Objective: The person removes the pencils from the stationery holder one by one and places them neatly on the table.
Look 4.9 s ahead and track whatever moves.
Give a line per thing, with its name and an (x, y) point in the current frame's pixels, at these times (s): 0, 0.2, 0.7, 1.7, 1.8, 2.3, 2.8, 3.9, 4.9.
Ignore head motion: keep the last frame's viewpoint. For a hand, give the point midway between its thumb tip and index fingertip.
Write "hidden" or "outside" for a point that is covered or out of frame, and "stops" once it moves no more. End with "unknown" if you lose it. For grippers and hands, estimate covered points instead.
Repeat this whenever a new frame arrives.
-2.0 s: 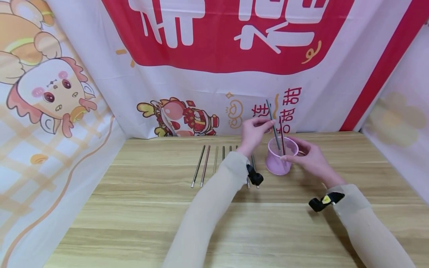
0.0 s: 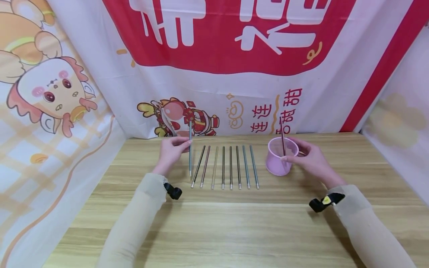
teal blue pencil: (190, 149) (188, 154) (189, 164) stops
left hand: (188, 140) (186, 145) (188, 155) (189, 156) (189, 156) (189, 155) (194, 144) (258, 136) (277, 133)

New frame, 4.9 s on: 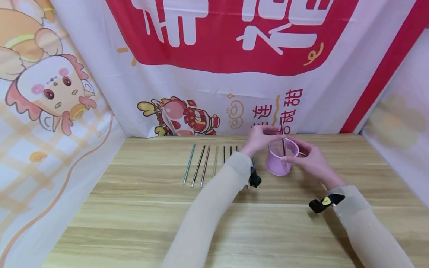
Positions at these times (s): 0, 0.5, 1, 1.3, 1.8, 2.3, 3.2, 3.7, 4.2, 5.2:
dark red pencil: (283, 141) (283, 141) (282, 141) (281, 139) (277, 136) (272, 125) (222, 130) (188, 138) (177, 155) (179, 164)
left hand: (277, 133) (280, 136) (279, 134) (278, 132) (273, 127) (267, 118) (219, 122) (186, 126) (177, 141) (179, 154)

